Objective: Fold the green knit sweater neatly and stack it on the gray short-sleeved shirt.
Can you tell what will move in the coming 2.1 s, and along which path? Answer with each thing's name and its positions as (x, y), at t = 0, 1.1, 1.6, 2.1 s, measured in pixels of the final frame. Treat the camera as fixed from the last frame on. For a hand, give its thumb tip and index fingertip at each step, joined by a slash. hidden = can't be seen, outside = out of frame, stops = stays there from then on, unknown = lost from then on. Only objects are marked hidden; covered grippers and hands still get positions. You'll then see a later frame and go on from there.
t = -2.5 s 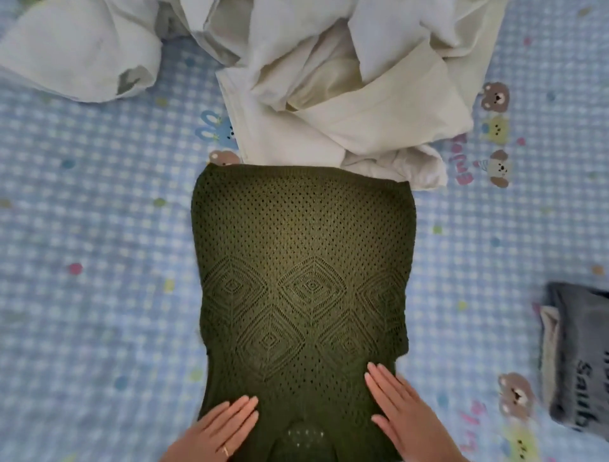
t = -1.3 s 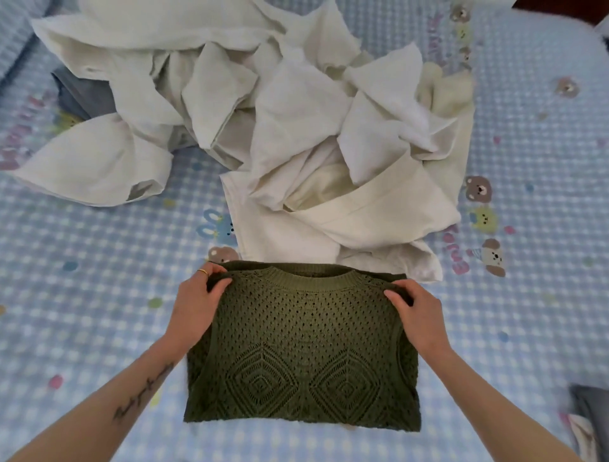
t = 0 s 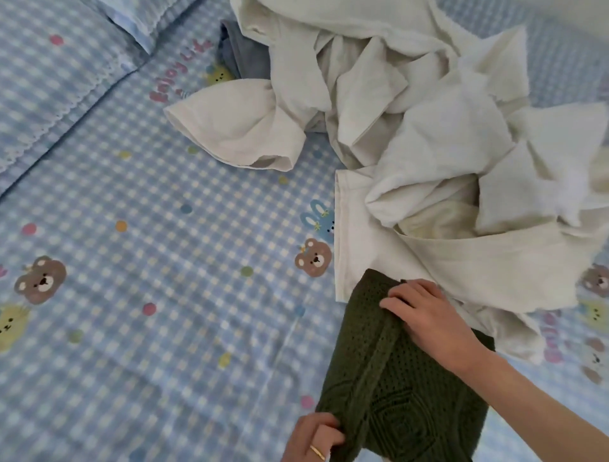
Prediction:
green knit sweater: (404, 381) (441, 425) outside outside
left hand: (334, 428)/(344, 436) (384, 419)/(380, 418) outside/(405, 452) outside
right hand: (411, 322)/(386, 304) outside outside/(517, 460) outside

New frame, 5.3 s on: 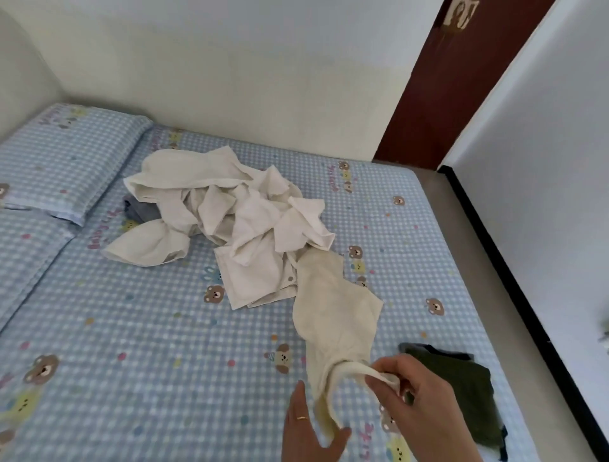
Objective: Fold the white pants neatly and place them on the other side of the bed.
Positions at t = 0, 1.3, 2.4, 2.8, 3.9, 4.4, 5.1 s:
cream elastic-waist pants: (335, 319) (356, 337) (417, 357) (507, 369) (318, 363) (168, 380) (208, 391)
left hand: (334, 415)/(293, 368) (241, 233)/(227, 265) (355, 264)/(356, 193) (489, 270)/(497, 227) (249, 353)/(242, 331) (68, 384)/(66, 377) (39, 401)/(35, 404)
right hand: (365, 383)/(369, 381) (464, 250)/(465, 267) (501, 270)/(500, 261) outside (262, 243)/(252, 236) (89, 311)/(87, 310) (120, 367)/(124, 354)

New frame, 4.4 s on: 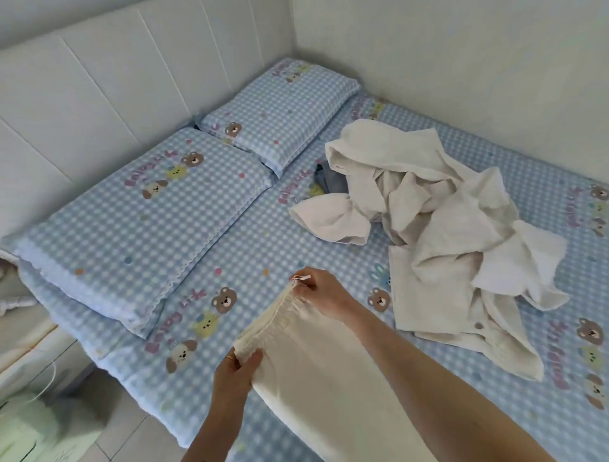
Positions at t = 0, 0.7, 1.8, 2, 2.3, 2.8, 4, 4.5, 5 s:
cream elastic-waist pants: (328, 386) (338, 396) (349, 416) (335, 408) (335, 408) (335, 408) (383, 407) (397, 437) (409, 436)
left hand: (262, 354)/(260, 343) (217, 325)/(214, 325) (321, 319)/(322, 318) (384, 369)/(385, 352) (398, 427)/(395, 402) (294, 360)/(292, 341) (277, 388)/(295, 355) (307, 415)/(320, 394) (353, 360)/(351, 338)
right hand: (296, 287)/(292, 283) (282, 335)/(286, 321) (479, 426)/(476, 418) (451, 419)/(457, 403) (489, 459)/(498, 451) (354, 380)/(356, 370) (361, 377)/(360, 372) (384, 422)/(390, 415) (368, 400)/(379, 384)

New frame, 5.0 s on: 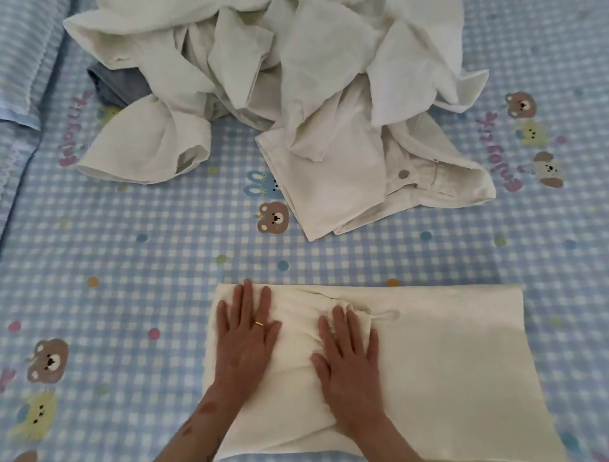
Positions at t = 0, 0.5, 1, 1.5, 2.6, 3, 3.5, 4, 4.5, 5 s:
cream elastic-waist pants: (381, 371) (381, 371) (408, 374) (458, 383) (252, 372) (269, 364) (269, 364) (275, 378) outside outside
left hand: (274, 320)/(261, 290) (381, 320)/(375, 299) (507, 302)/(505, 292) (514, 296)/(525, 293) (219, 342)/(200, 306) (248, 351)/(228, 311) (234, 394)/(205, 365) (237, 370)/(206, 333) (569, 378)/(500, 312) outside
right hand: (317, 355)/(323, 322) (483, 373)/(488, 360) (537, 460)/(545, 456) (545, 459)/(562, 454) (280, 365)/(290, 333) (292, 332)/(304, 294) (294, 364)/(294, 329) (344, 368)/(352, 330) outside outside

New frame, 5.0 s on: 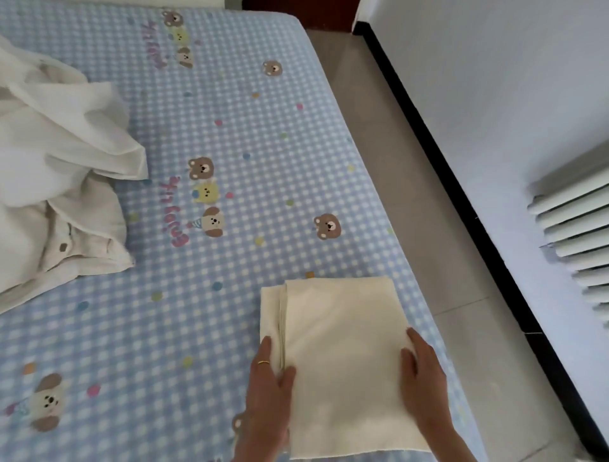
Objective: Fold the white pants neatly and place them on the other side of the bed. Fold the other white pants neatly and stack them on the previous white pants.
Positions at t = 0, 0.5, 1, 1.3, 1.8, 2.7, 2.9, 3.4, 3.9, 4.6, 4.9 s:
cream elastic-waist pants: (343, 364) (280, 371) stops
white buttoned pants: (52, 238) (52, 238) (52, 238) (52, 238) (52, 238) outside outside hidden hidden hidden hidden
left hand: (292, 367)/(266, 334) (331, 383)/(308, 339) (97, 383)/(97, 367) outside (9, 376)/(8, 340) outside unknown
right hand: (408, 354)/(411, 332) (355, 332)/(366, 318) (249, 353)/(254, 320) (79, 289)/(84, 255) (140, 265)/(123, 248) unknown

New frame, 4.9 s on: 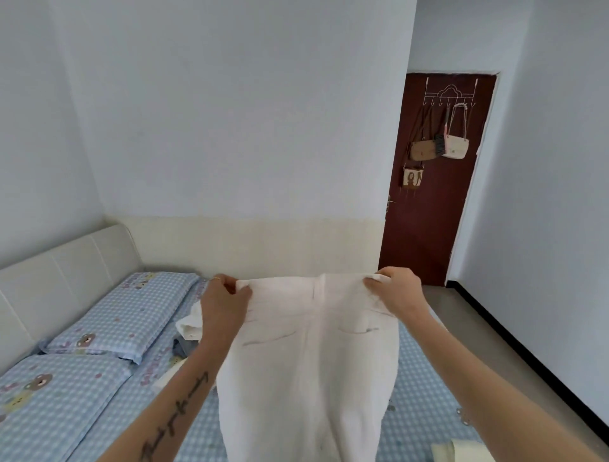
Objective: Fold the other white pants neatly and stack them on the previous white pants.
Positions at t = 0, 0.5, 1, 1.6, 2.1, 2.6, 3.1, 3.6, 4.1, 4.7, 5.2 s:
white buttoned pants: (309, 367) (314, 373) (318, 363) (337, 349) (351, 265) (350, 313) (342, 309) (385, 280) (371, 315) (250, 426) outside
left hand: (247, 289)/(241, 289) (305, 277)/(302, 276) (291, 289)/(284, 262) (322, 294)/(314, 280) (336, 194)/(331, 183) (384, 222)/(386, 200) (400, 199)/(410, 187) (490, 126)/(505, 115) (402, 172)/(401, 172) (176, 334)/(171, 338) (83, 445)/(79, 451)
right hand: (367, 280)/(371, 285) (320, 278)/(320, 277) (328, 285)/(324, 278) (379, 274)/(372, 263) (412, 173)/(407, 171) (387, 224)/(392, 220) (403, 257)/(414, 264) (471, 212)/(467, 214) (437, 263)/(437, 262) (241, 358)/(246, 365) (152, 427)/(150, 434)

